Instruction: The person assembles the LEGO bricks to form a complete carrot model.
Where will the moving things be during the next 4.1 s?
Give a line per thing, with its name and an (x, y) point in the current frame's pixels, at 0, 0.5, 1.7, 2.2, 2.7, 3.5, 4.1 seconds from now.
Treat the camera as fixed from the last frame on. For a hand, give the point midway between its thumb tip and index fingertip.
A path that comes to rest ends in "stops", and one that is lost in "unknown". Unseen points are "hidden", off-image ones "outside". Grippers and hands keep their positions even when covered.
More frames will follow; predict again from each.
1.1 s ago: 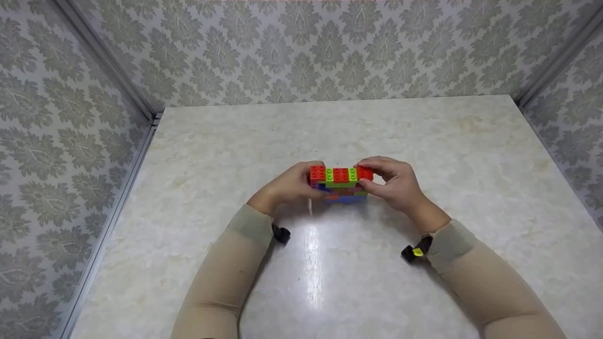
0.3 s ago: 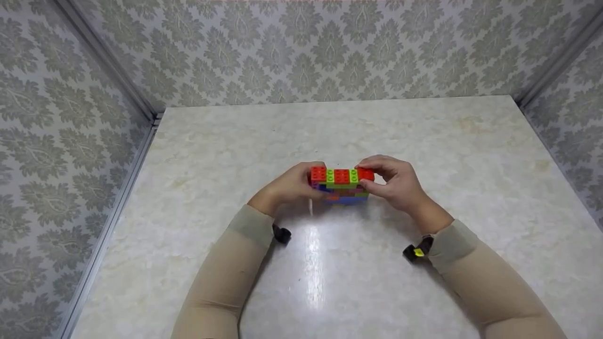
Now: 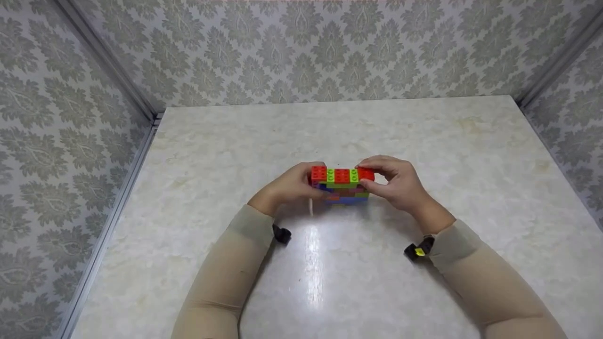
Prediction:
multicolored LEGO carrot model: (342, 186) (342, 186) (343, 183) (343, 173) (345, 164) stops
left hand: (328, 187) (328, 187) (329, 185) (320, 172) (317, 168) stops
right hand: (354, 174) (353, 178) (352, 182) (355, 174) (362, 165) stops

